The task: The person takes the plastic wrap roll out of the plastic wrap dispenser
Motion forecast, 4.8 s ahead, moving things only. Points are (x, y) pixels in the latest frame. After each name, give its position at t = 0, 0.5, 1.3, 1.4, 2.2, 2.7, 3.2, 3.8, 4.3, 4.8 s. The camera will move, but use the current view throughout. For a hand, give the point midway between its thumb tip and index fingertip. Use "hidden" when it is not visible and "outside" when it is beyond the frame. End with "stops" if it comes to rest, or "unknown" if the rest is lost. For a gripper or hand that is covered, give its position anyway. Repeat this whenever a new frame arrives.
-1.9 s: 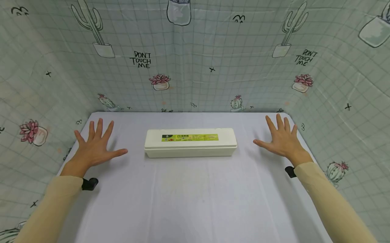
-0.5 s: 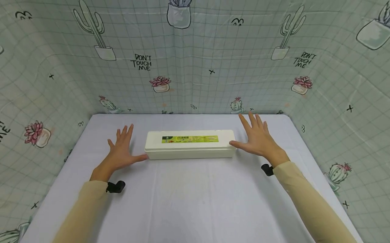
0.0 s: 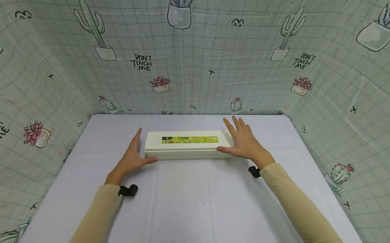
left hand: (152, 142) (154, 141) (157, 142) stops
right hand: (222, 134) (217, 135) (213, 138) (213, 139) (213, 143) (213, 142) (213, 142) (214, 141) (216, 141) (212, 142)

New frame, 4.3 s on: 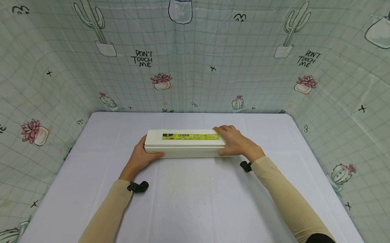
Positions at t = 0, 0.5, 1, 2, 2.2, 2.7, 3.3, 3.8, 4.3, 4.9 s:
white dispenser lid with yellow-green label: (191, 137) (191, 138) (191, 138) (193, 133) (194, 133) (196, 132) (201, 128) (206, 126) (211, 124) (219, 123)
right hand: (218, 139) (213, 140) (212, 140) (214, 135) (215, 135) (218, 135) (222, 133) (226, 134) (231, 132) (239, 133)

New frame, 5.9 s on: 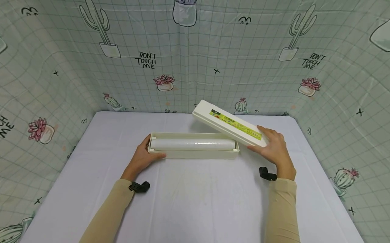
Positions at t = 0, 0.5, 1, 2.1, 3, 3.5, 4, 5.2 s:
white dispenser lid with yellow-green label: (235, 125) (242, 124) (251, 125) (261, 127) (268, 132) (270, 133) (273, 133) (278, 134)
right hand: (253, 136) (259, 136) (267, 137) (276, 140) (282, 145) (284, 147) (288, 147) (293, 148)

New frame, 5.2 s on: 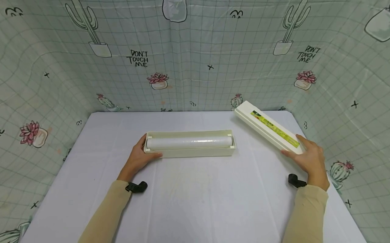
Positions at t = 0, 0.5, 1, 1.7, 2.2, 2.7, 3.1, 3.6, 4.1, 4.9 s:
white dispenser lid with yellow-green label: (274, 129) (275, 131) (278, 132) (282, 133) stops
right hand: (289, 141) (290, 143) (292, 145) (296, 146) (296, 146) (296, 147) (296, 145) (296, 145) (297, 144) (291, 132)

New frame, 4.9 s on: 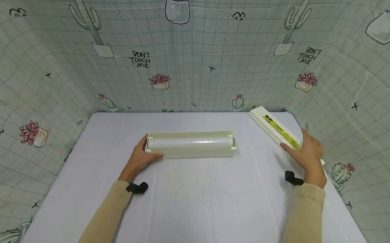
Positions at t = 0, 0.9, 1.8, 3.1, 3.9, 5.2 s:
right hand: (292, 135) (245, 131) (216, 136) (212, 141) stops

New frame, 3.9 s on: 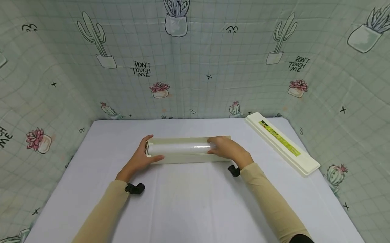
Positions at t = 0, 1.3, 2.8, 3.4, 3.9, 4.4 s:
plastic wrap roll: (190, 148) (189, 147) (190, 144) (194, 141) (203, 138) (209, 136)
right hand: (209, 147) (208, 146) (212, 144) (217, 144) (224, 142) (231, 141)

